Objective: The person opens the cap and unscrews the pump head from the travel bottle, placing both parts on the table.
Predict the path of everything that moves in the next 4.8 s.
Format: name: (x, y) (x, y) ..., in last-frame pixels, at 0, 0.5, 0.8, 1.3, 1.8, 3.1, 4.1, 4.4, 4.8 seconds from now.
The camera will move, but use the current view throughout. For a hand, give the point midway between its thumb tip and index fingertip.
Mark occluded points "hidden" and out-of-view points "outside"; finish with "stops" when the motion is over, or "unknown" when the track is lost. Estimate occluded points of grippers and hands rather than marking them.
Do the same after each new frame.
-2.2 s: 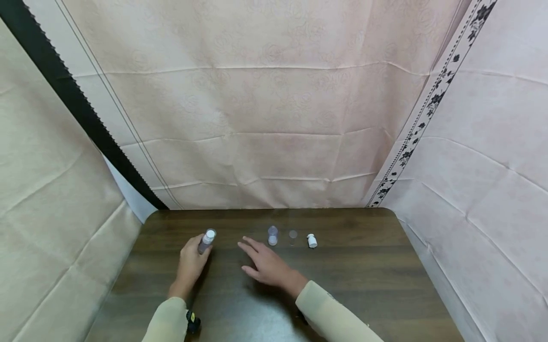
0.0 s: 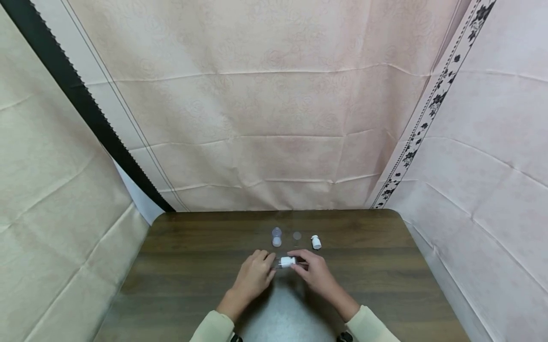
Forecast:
clear travel bottle: (275, 263) (284, 263) (286, 265) (286, 265) (285, 265) (284, 267) stops
clear plastic cap: (292, 261) (301, 261) (304, 264) (305, 264) (304, 263) (303, 265) stops
white pump head: (288, 261) (296, 262) (299, 264) (301, 264) (300, 264) (298, 266) stops
left hand: (273, 262) (281, 263) (284, 264) (286, 264) (285, 264) (284, 266) stops
right hand: (286, 261) (296, 260) (297, 263) stops

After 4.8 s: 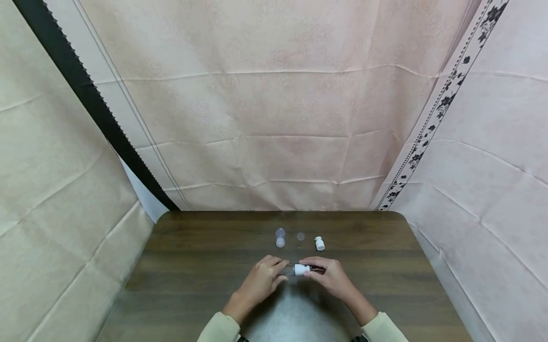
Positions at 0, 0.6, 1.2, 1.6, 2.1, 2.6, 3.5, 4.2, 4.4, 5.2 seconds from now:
clear travel bottle: (287, 270) (278, 266) (278, 265) (273, 263) (269, 261) (268, 261) (267, 261) (267, 262) (267, 262) (274, 263)
clear plastic cap: (307, 269) (312, 263) (312, 259) (309, 254) (305, 253) (303, 255) stops
white pump head: (301, 269) (294, 264) (293, 261) (289, 258) (283, 254) (283, 253) (282, 253) (282, 254) (282, 255) (289, 257)
left hand: (287, 270) (280, 265) (280, 265) (275, 262) (271, 259) (271, 259) (270, 260) (271, 261) (271, 261) (277, 261)
right hand: (300, 268) (310, 261) (312, 259) (307, 257) (302, 253) (299, 253) (296, 259) (294, 260) (296, 257) (307, 251)

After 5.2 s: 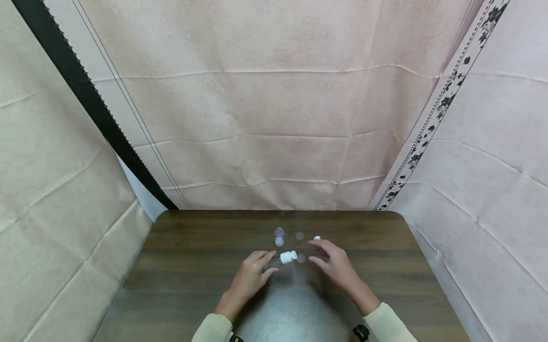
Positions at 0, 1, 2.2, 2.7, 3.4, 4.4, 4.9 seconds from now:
clear travel bottle: (273, 263) (285, 266) (289, 267) stops
white pump head: (288, 256) (299, 264) (304, 264) stops
left hand: (275, 261) (285, 265) (290, 266) stops
right hand: (307, 251) (302, 256) (298, 264) (298, 265) (299, 257) (299, 265) (299, 269)

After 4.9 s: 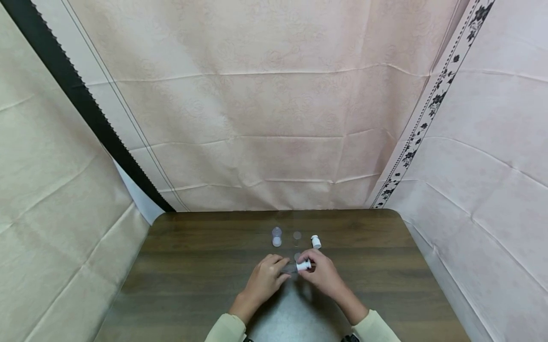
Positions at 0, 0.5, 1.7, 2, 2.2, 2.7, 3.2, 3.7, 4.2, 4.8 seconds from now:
right hand: (296, 267) (299, 259) (299, 266) (300, 258) (301, 259) (300, 263) (301, 260) stops

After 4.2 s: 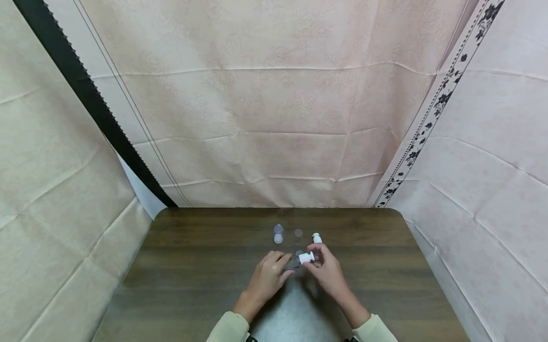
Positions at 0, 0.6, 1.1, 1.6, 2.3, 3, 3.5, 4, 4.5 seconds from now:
clear travel bottle: (292, 263) (293, 263) (291, 263) (286, 261) (282, 259) (282, 256) (280, 255) (277, 252) (273, 249)
white pump head: (307, 257) (309, 255) (312, 251) (319, 251) (320, 256) stops
left hand: (291, 264) (292, 263) (291, 263) (287, 261) (283, 258) (281, 255) (280, 253) (277, 251) (275, 247)
right hand: (304, 256) (304, 254) (310, 251) (317, 251) (317, 255) stops

